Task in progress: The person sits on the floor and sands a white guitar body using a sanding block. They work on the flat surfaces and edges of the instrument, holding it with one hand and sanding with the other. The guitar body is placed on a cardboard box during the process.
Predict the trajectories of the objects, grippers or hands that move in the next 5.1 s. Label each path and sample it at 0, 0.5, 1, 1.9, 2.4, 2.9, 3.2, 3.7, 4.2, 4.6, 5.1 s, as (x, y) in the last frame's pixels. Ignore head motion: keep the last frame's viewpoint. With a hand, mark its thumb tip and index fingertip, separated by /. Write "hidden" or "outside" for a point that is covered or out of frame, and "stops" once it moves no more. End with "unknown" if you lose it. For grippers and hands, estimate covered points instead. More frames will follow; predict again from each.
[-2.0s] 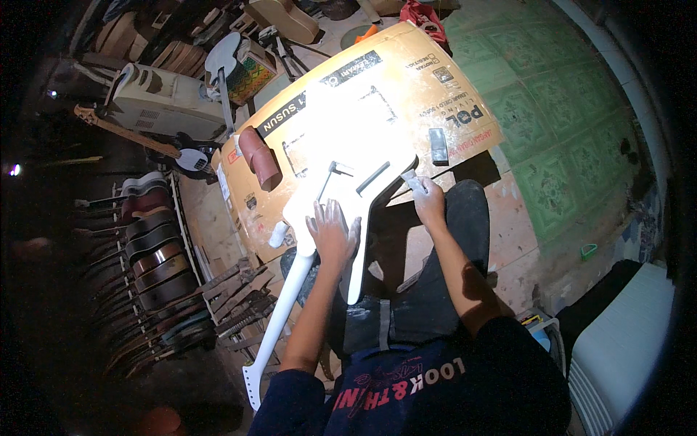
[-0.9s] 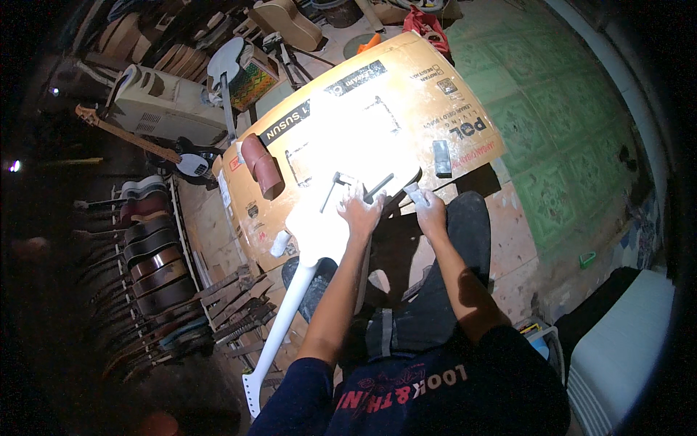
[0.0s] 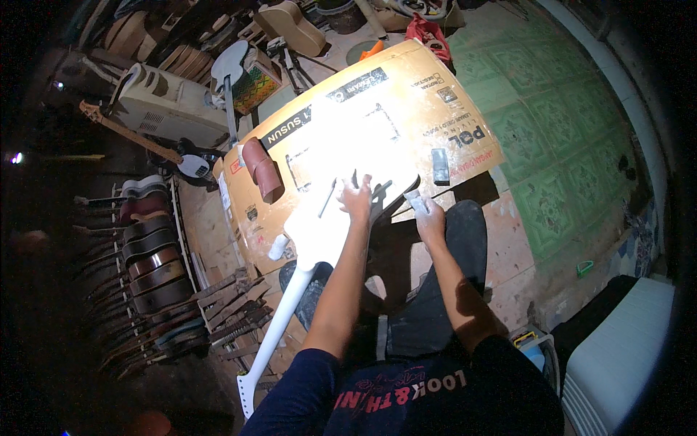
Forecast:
small folded piece of gray sandpaper: (415, 201) (415, 200) (415, 200) (425, 195) (435, 194) (424, 195) (423, 194) stops
left hand: (365, 175)/(347, 177) (321, 200)/(307, 190) (342, 204)/(326, 186) (370, 189)/(351, 171) (408, 193)/(396, 167) (288, 215)/(271, 208) (360, 238)/(338, 214) (300, 228)/(280, 215) (348, 240)/(333, 216) (364, 231)/(349, 211) (324, 221)/(310, 203)
right hand: (417, 202)/(415, 205) (416, 201)/(414, 205) (415, 200)/(415, 207) (426, 195)/(423, 199) (435, 198)/(432, 194) (426, 202)/(424, 198) (426, 202)/(423, 196) (424, 202)/(422, 196) (424, 202)/(422, 199) (420, 199)/(419, 198) (419, 195)/(418, 201)

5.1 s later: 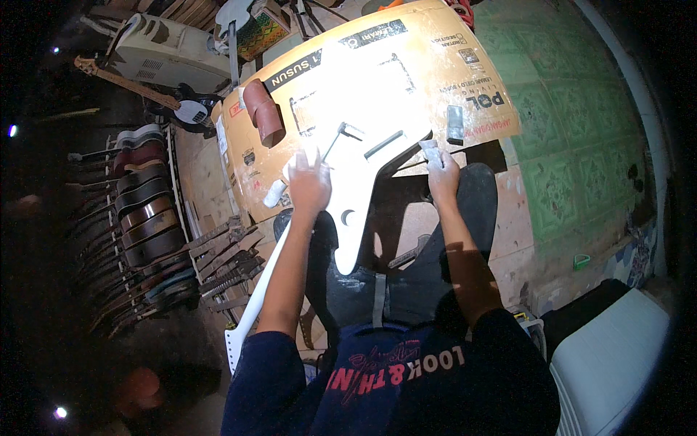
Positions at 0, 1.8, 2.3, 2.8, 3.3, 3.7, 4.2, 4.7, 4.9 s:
small folded piece of gray sandpaper: (430, 149) (369, 252) (365, 251) (364, 240) (372, 235) (372, 255) (377, 231) (366, 244) (357, 269)
left hand: (327, 168)/(313, 148) (322, 174)/(305, 154) stops
right hand: (431, 151)/(429, 158) (376, 260)/(359, 252) (374, 258)/(356, 250) (373, 249)/(357, 239) (382, 248)/(363, 238) (376, 265)/(361, 257) (380, 247)/(367, 238) (374, 250)/(359, 242) (372, 270)/(354, 265)

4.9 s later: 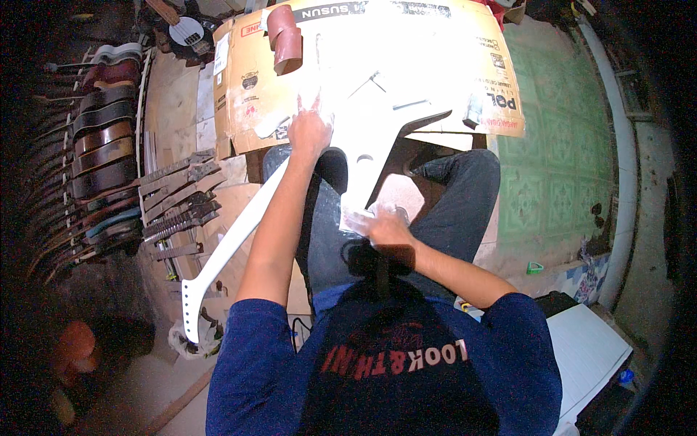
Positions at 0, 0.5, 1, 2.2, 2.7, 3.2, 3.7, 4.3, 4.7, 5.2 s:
small folded piece of gray sandpaper: (351, 221) (360, 205) (372, 191) (365, 203) (429, 150) (437, 143) (433, 141) stops
left hand: (331, 114)/(316, 89) (331, 116)/(318, 90) (331, 116)/(319, 89) (329, 117)/(317, 90) (382, 170)/(366, 140) (368, 141)/(350, 119) (400, 187)/(389, 149) (369, 159)/(357, 136) (380, 169)/(365, 141) (368, 138)/(354, 129)
right hand: (367, 225)/(347, 216) (370, 212)/(352, 200) (379, 209)/(361, 200) (370, 216)/(355, 204) (437, 164)/(430, 149) (441, 163)/(436, 144) (437, 161)/(432, 142) stops

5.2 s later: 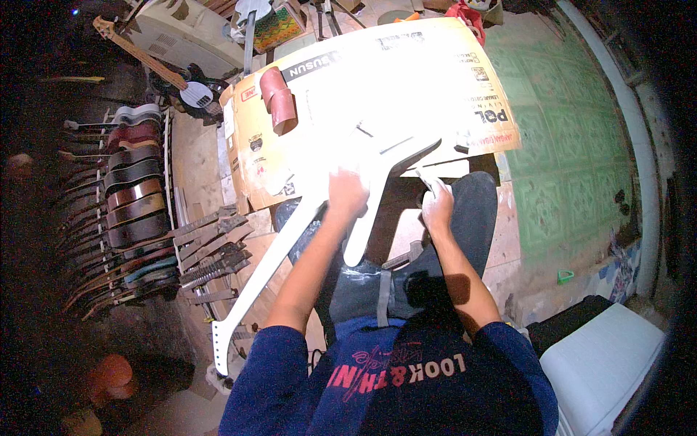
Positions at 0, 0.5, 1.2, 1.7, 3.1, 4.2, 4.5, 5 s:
small folded piece of gray sandpaper: (425, 175) (421, 176) (411, 184) (415, 179) (426, 173) stops
left hand: (366, 183)/(353, 176) (323, 154)/(304, 138) (356, 69)/(342, 55) (401, 91)/(400, 77) (374, 122)/(359, 99) (378, 192)/(360, 164) (310, 190)/(288, 176) (357, 222)/(311, 195)

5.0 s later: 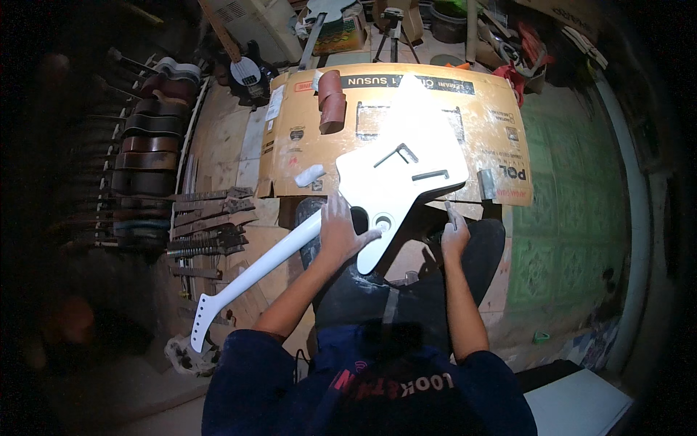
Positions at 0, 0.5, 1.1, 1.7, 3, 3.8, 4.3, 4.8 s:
small folded piece of gray sandpaper: (449, 208) (452, 208) (454, 209) (453, 205) (451, 210) (449, 210) (449, 210) (370, 256)
left hand: (376, 234)/(340, 197) (355, 212)/(331, 192) (365, 227)/(336, 199) (275, 276)/(242, 263) (334, 195)/(329, 196) (365, 209)/(334, 175) (368, 218)/(332, 176) (369, 218)/(332, 175)
right hand: (451, 226)/(450, 209) (453, 225)/(452, 209) (454, 224)/(454, 208) (454, 226)/(451, 208) (452, 225)/(451, 210) (450, 225)/(450, 211) (451, 227)/(449, 210) (384, 262)/(368, 253)

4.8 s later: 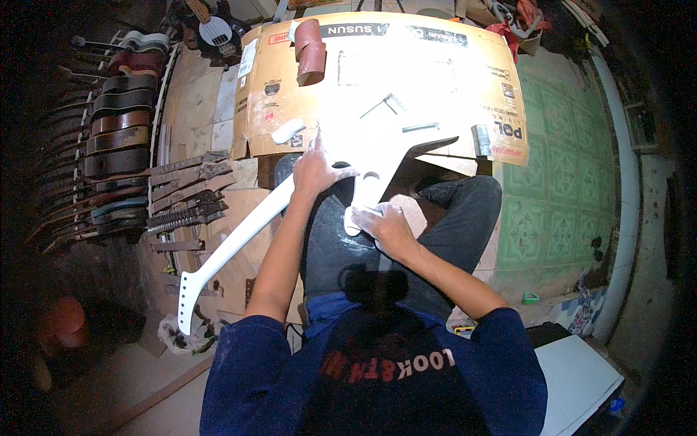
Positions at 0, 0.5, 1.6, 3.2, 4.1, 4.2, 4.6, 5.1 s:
small folded piece of gray sandpaper: (357, 216) (363, 194) (406, 164) (421, 162) stops
left hand: (355, 174)/(312, 130) (353, 175)/(310, 128) (356, 182)/(313, 131) (380, 181)/(371, 150) (351, 138)/(334, 116) (379, 164)/(366, 138) (348, 143)/(334, 121) (353, 174)/(318, 130)
right hand: (373, 222)/(355, 212) (374, 208)/(360, 196) (413, 178)/(403, 162) (427, 182)/(422, 163) (428, 178)/(423, 156) stops

